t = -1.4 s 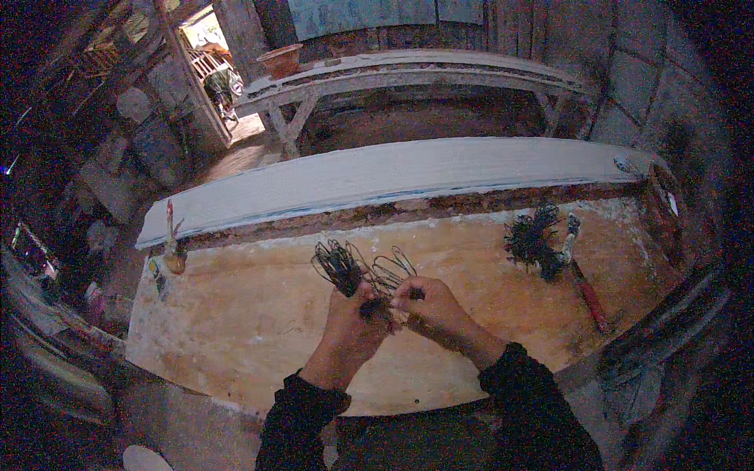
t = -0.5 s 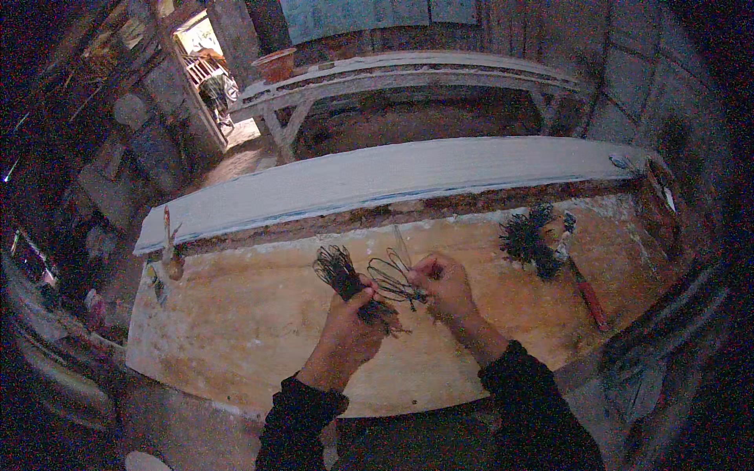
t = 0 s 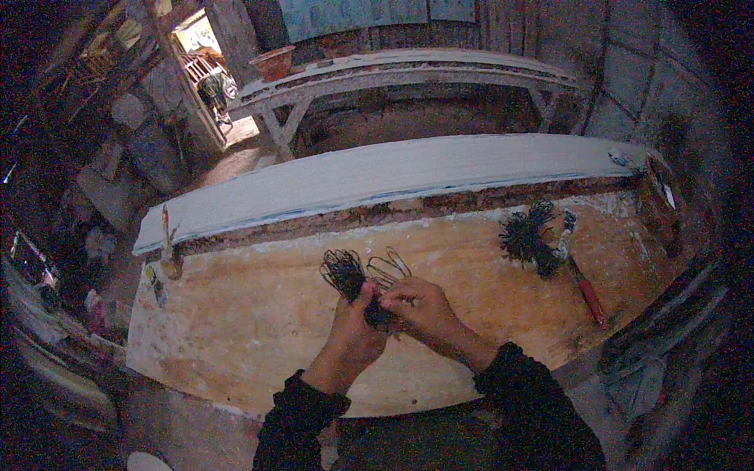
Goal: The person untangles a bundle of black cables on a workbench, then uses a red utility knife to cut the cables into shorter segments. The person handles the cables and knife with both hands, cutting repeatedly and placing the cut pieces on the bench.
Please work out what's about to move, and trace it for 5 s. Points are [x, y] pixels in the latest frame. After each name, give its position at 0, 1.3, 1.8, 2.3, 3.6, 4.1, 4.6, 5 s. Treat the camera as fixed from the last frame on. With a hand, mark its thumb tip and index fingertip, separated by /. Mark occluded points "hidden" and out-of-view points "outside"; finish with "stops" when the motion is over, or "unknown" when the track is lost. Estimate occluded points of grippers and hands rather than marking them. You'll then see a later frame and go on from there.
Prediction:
bundle of black cable loops: [359, 288] [339, 287] [353, 290] [355, 289] [320, 280] [361, 288] [362, 290] [371, 295]
left hand: [370, 286]/[377, 289] [353, 278]/[355, 288] [368, 283]/[372, 294] [359, 285]/[376, 285] [324, 268]/[329, 266] [382, 290]/[380, 287] [384, 291]/[383, 287] [384, 289]/[389, 291]
right hand: [388, 305]/[388, 300] [408, 281]/[408, 272] [426, 269]/[430, 264] [391, 323]/[386, 309] [414, 293]/[416, 285] [393, 301]/[394, 297] [399, 290]/[406, 283] [388, 308]/[391, 303]

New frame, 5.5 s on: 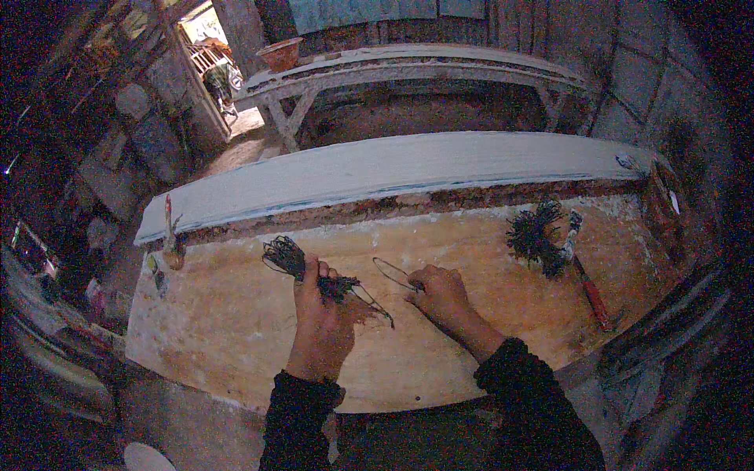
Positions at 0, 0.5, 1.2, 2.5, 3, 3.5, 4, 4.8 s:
bundle of black cable loops: [311, 272] [342, 280] [360, 284] [377, 290] [374, 288] [376, 287] [392, 292] [396, 293]
left hand: [313, 259]/[316, 264] [355, 272]/[356, 281] [368, 276]/[377, 284] [393, 287]/[400, 285] [393, 288]/[396, 291] [392, 285]/[395, 286] [402, 299]/[406, 285] [400, 295]/[389, 264]
right hand: [414, 295]/[416, 284] [422, 270]/[423, 259] [391, 304]/[391, 295] [396, 293]/[395, 294] [398, 293]/[400, 288] [395, 305]/[391, 295] [394, 325]/[382, 303] [395, 299]/[396, 287]

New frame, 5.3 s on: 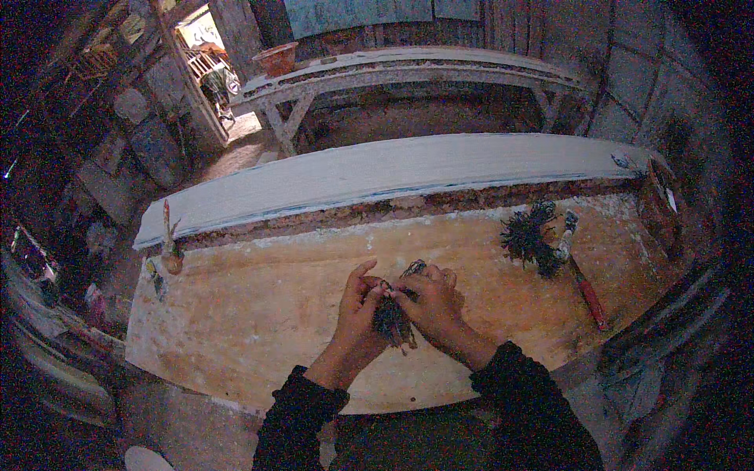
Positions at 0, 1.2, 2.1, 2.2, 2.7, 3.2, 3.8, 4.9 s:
bundle of black cable loops: [397, 304] [396, 311] [390, 326] [389, 320] [411, 316] [483, 329] [509, 267] hidden
red utility knife: [589, 298] [589, 298] [589, 298] [589, 298] [589, 298] [589, 298] hidden [190, 333]
left hand: [385, 290]/[378, 265] [393, 294]/[388, 276] [367, 287]/[358, 293] [369, 287]/[359, 284] [409, 332]/[409, 305] [469, 344]/[482, 327] [516, 286]/[523, 265] outside
right hand: [399, 293]/[402, 286] [391, 306]/[393, 293] [385, 315]/[391, 309] [387, 308]/[393, 300] [407, 328]/[410, 321] [475, 342]/[484, 337] [557, 254]/[559, 243] [208, 343]/[205, 324]

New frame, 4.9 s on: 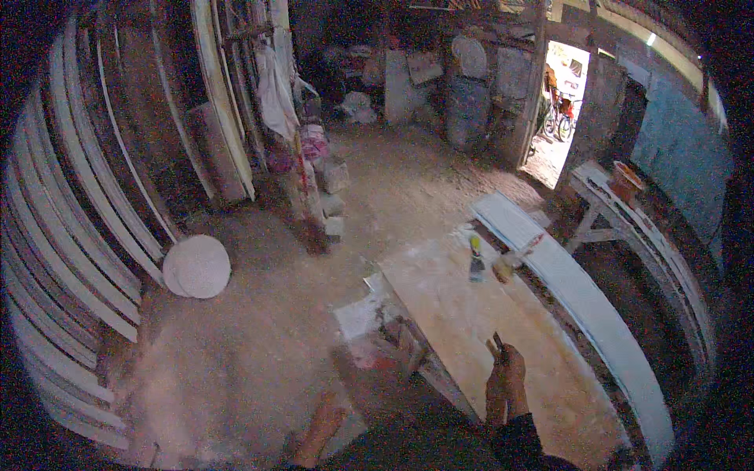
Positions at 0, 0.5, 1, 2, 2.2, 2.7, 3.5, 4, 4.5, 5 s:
red utility knife: [501, 346] [476, 309] hidden hidden hidden [514, 362] stops
long flat black strip: hidden hidden hidden [322, 123] [322, 121] [373, 173] [376, 215] [389, 186] [376, 214] [392, 202]
left hand: [348, 413]/[340, 392] [335, 360]/[329, 345] [304, 251]/[302, 245] [310, 142]/[308, 136] [318, 131]/[313, 120] [361, 173]/[363, 172] [375, 226]/[381, 229] [336, 181]/[337, 177] [368, 227]/[375, 229] [365, 196]/[367, 194]
right hand: [495, 357]/[503, 344] [467, 324]/[470, 309] [345, 260]/[345, 256] [322, 127]/[323, 133] [325, 127]/[327, 134] [391, 176]/[393, 183] [373, 205]/[384, 203] [457, 212]/[458, 217] [396, 197]/[412, 187] [425, 214]/[427, 210]

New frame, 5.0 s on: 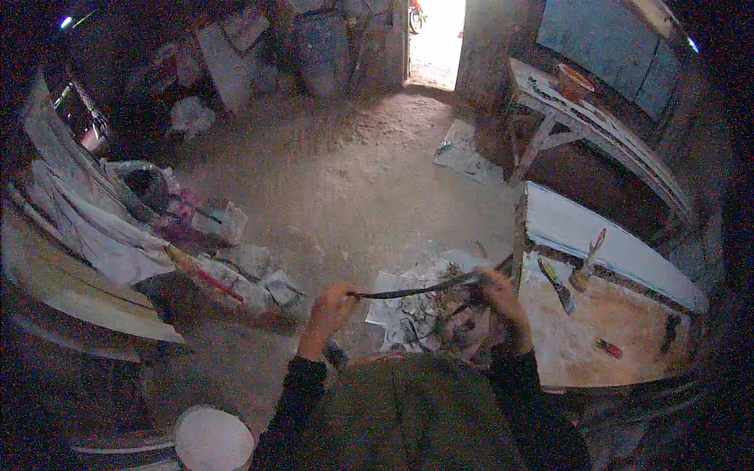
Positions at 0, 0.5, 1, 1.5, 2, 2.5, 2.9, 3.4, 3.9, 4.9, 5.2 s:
long flat black strip: [412, 291] [404, 311] [408, 310] [420, 286] [411, 312] [418, 277] [443, 286] [418, 287] [385, 290] [433, 297] [399, 297]
left hand: [355, 299]/[355, 293] [378, 315]/[379, 314] [388, 321]/[389, 308] [338, 306]/[337, 301] [414, 319]/[408, 313] [348, 310]/[345, 303] [356, 316]/[355, 303] [406, 315]/[402, 280] [311, 295]/[313, 282] [386, 308]/[378, 268] [383, 309]/[385, 290]
right hand: [480, 286]/[475, 275] [465, 286]/[482, 251] [434, 313]/[428, 294] [571, 253]/[565, 256] [420, 326]/[414, 293] [494, 266]/[495, 260] [572, 245]/[563, 245] [435, 305]/[430, 291] [461, 303]/[460, 293] [448, 296]/[449, 281] [425, 304]/[426, 290]

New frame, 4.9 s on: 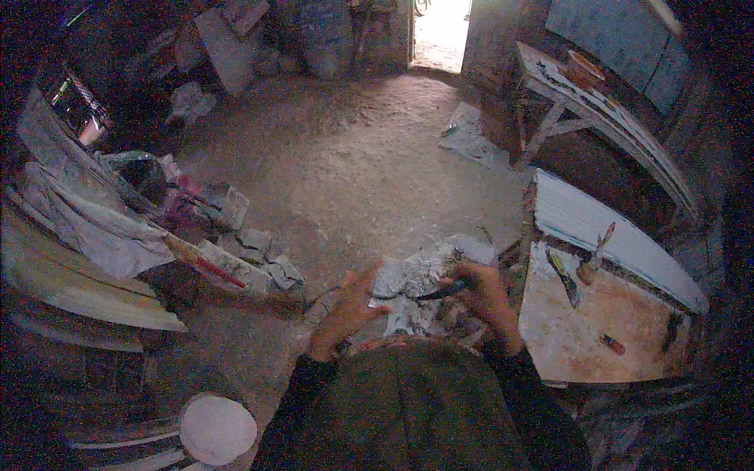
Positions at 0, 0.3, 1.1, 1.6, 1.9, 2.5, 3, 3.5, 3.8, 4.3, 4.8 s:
long flat black strip: [438, 293] [401, 294] [425, 305] [396, 304] [402, 295] [413, 307] [400, 321] [412, 305] [438, 301] [392, 271] [387, 278]
left hand: [388, 304]/[379, 262] [384, 307]/[387, 287] [259, 283]/[235, 271] [376, 317]/[376, 296] [308, 294]/[307, 291] [284, 292]/[277, 284] [405, 321]/[409, 298] [374, 315]/[371, 309] [374, 314]/[372, 309] [391, 290]/[388, 288] [384, 290]/[382, 287]
right hand: [454, 293]/[455, 277] [429, 301]/[431, 286] [521, 277]/[526, 279] [432, 304]/[431, 302] [487, 303]/[488, 303] [543, 313]/[540, 312] [414, 332]/[408, 331] [465, 312]/[457, 314] [516, 298]/[503, 299] [422, 304]/[417, 298] [409, 304]/[410, 304]

